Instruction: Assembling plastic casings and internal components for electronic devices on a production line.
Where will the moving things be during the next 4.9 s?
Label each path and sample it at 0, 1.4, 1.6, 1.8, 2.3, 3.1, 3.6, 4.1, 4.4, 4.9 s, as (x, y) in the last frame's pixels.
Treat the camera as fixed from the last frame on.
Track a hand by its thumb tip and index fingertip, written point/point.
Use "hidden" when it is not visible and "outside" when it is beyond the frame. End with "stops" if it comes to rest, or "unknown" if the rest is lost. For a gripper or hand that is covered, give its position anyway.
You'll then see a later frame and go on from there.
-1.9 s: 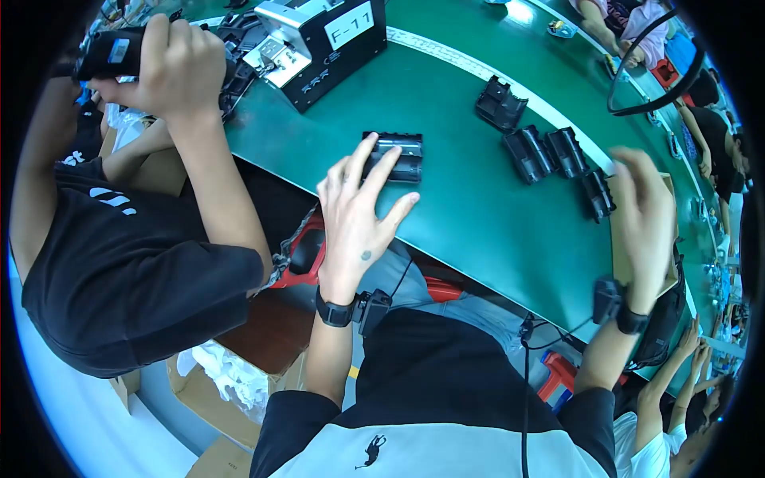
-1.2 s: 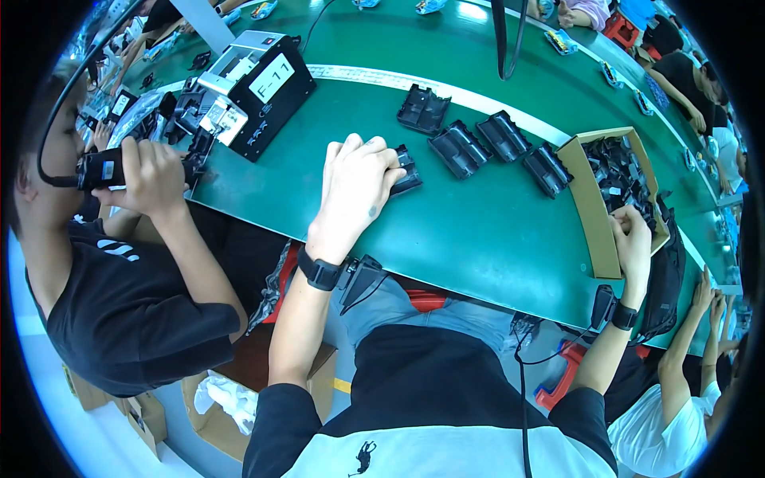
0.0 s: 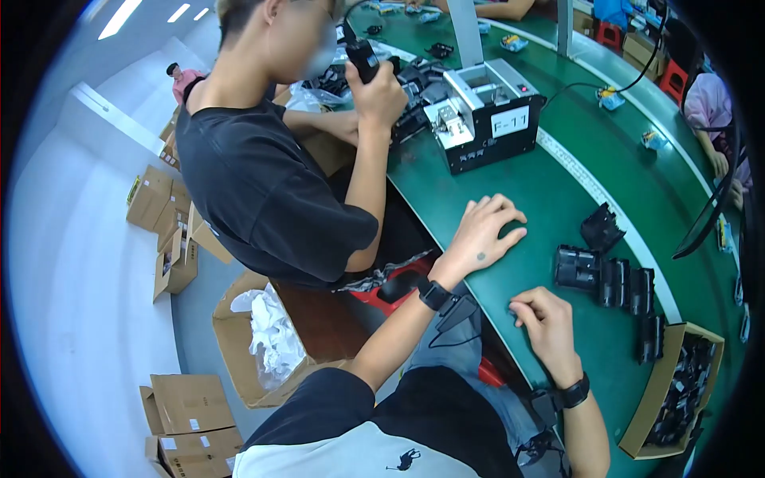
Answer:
black plastic casing: hidden hidden hidden (413, 178) (413, 178) (505, 225) stops
small black plastic insert: hidden hidden hidden hidden (545, 294) (517, 219) hidden hidden hidden hidden
left hand: (521, 234)/(521, 222) (577, 255)/(574, 254) (578, 247)/(579, 245) (576, 245)/(584, 232) (478, 223)/(479, 199) (519, 253)/(505, 200) (522, 254)/(508, 212) (523, 254)/(509, 215) (525, 253)/(508, 215) (527, 251)/(504, 186)
right hand: (514, 307)/(517, 305) (521, 298)/(527, 295) (524, 301)/(529, 297) (525, 302)/(531, 298) (529, 293)/(537, 292) (524, 222)/(527, 216) stops

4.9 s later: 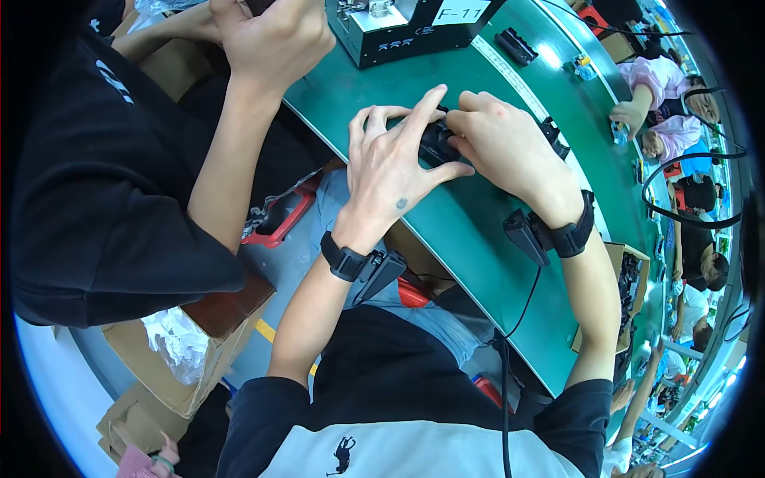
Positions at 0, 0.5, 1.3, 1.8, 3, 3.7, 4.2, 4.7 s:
black plastic casing: (438, 139) (436, 136) (437, 129) (428, 131) (404, 158) (415, 148) (419, 144) (418, 140)
left hand: (464, 168)/(441, 88) (462, 164)/(437, 87) (458, 164)/(451, 105) (436, 161)/(440, 127) (429, 160)/(425, 150) (436, 149)/(430, 138) stops
right hand: (458, 136)/(458, 127) (458, 130)/(464, 123) (443, 133)/(450, 124) (558, 206)/(556, 206) (495, 237)/(496, 238) (445, 191)/(448, 173) (439, 185)/(439, 170) (443, 183)/(446, 172)

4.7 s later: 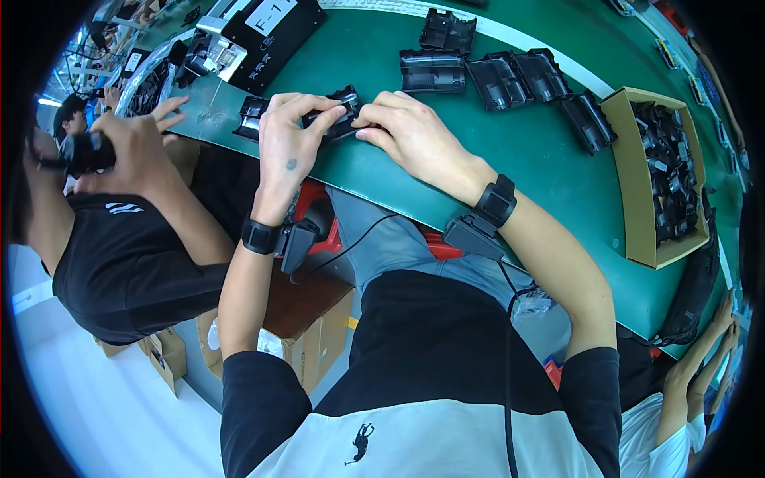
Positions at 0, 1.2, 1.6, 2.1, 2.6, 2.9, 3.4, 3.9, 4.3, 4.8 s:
black plastic casing: (338, 114) (349, 115) (357, 121) (350, 118) (357, 121) (354, 123) (398, 125) (584, 111) stops
black plastic casing: (253, 117) (253, 117) (253, 117) (253, 117) (253, 117) (253, 117) (253, 117) (311, 110) (379, 113) (351, 103)
left hand: (337, 112)/(333, 104) (348, 109)/(342, 104) (358, 122)/(351, 107) (364, 132)/(347, 107) (365, 136)/(349, 107) (362, 134)/(348, 105) (367, 146)/(368, 111) (358, 146)/(344, 114) (358, 146)/(347, 113) (515, 39)/(516, 25)
right hand: (360, 137)/(363, 125) (370, 133)/(369, 123) (367, 107)/(353, 93) (374, 101)/(370, 91) (376, 108)/(371, 99) (376, 107)/(373, 96) (423, 125)/(430, 115) (614, 113)/(617, 110) (651, 200)/(657, 197) (655, 198)/(656, 199)

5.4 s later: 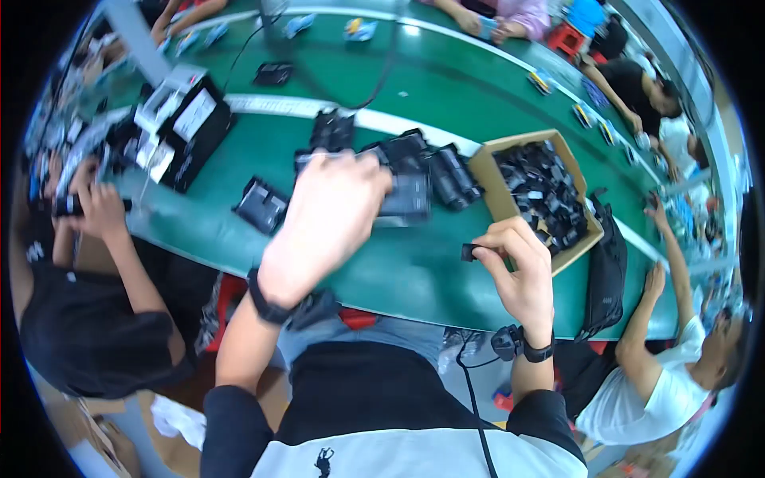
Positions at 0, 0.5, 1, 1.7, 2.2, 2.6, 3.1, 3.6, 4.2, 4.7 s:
black plastic casing: (402, 198) (346, 249) (341, 250) (337, 247) (330, 250) (328, 249) (331, 248) (391, 253) (449, 245) (449, 245)
black plastic casing: (273, 73) (273, 73) (273, 73) (273, 73) (273, 73) (273, 73) (273, 73) (273, 73) (323, 75) (320, 116)
small black plastic insert: (470, 252) (350, 247) (342, 251) hidden hidden hidden hidden hidden hidden hidden
left hand: (368, 192)/(374, 190) (319, 260)/(323, 255) (317, 257)/(320, 254) (313, 257)/(318, 254) (315, 256)/(316, 250) (315, 253)/(317, 245) (320, 250)/(318, 246) (332, 255)/(340, 238) (304, 84)/(309, 75) (312, 214)/(307, 212)
right hand: (476, 255)/(477, 250) (362, 248)/(358, 241) (353, 245)/(347, 239) (349, 245)/(350, 240) (349, 249)/(350, 243) (351, 247)/(345, 239) (349, 244)/(345, 236) (409, 262)/(417, 252) (502, 237)/(510, 223) (540, 225)/(544, 215)

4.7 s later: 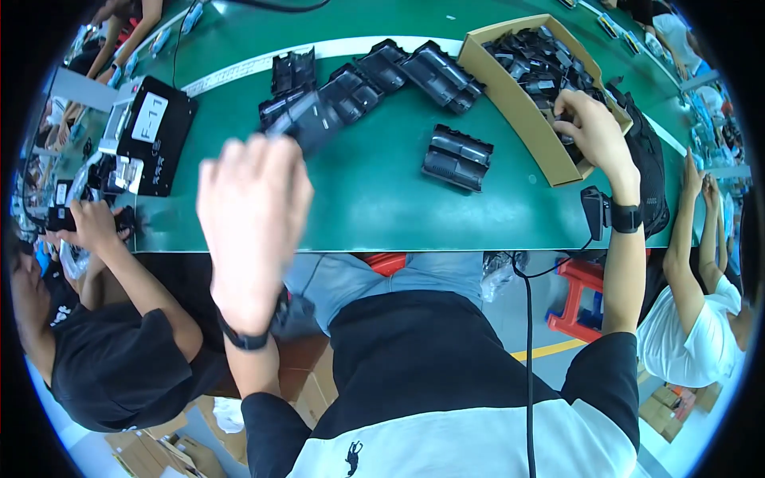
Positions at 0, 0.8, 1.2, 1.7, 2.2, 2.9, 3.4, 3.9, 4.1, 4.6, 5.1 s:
black plastic casing: (242, 172) (242, 172) (242, 172) (242, 172) (242, 172) (259, 161) (265, 180) (287, 198) (291, 197) (296, 195) (300, 188)
black plastic casing: (282, 68) (319, 207) (320, 208) (322, 201) (356, 181) (376, 149) stops
small black plastic insert: hidden hidden hidden hidden hidden hidden hidden (557, 104) (519, 83) (310, 185) hidden
left hand: (287, 164)/(278, 162) (331, 236)/(319, 211) (334, 234)/(321, 206) (336, 226)/(326, 197) (360, 206)/(366, 169) (272, 200)/(266, 181) (288, 204)/(279, 195) (302, 228)/(295, 219) (305, 226)/(298, 217) (313, 221)/(309, 213) (311, 217)/(314, 208)
right hand: (558, 121)/(560, 109) (373, 190)/(363, 181) (351, 196)/(350, 188) (353, 189)/(348, 182) (387, 171)/(387, 162) (543, 91)/(543, 82) (562, 109)/(570, 106) (559, 88)/(559, 89) (523, 93)/(517, 81) (322, 179)/(317, 172) (324, 177)/(311, 170)

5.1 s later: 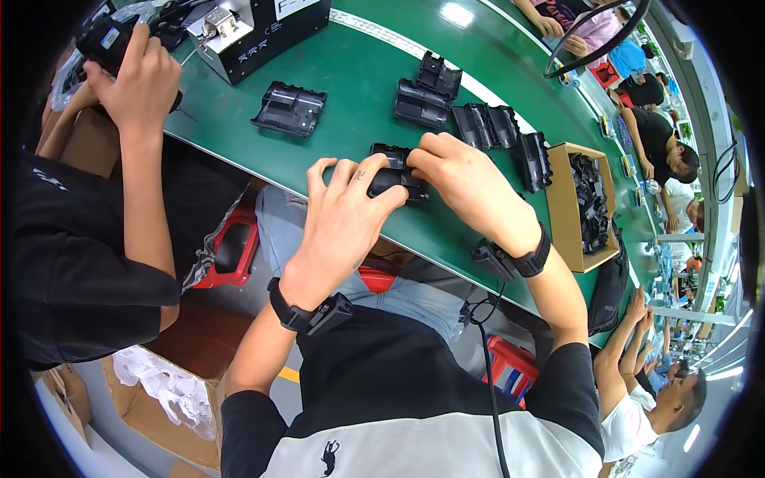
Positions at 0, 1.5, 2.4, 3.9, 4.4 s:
black plastic casing: (398, 173) (398, 134) (398, 134) hidden hidden
black plastic casing: (289, 109) (291, 102) (289, 132) (290, 139) (290, 129)
left hand: (384, 203)/(395, 198) (288, 142)/(294, 121) (325, 157)/(308, 142) (319, 159)/(274, 113) (323, 162)/(279, 111)
right hand: (421, 178)/(416, 165) (569, 230)/(572, 228) (430, 163)/(423, 144) (312, 130)/(309, 119) (323, 125)/(320, 114)

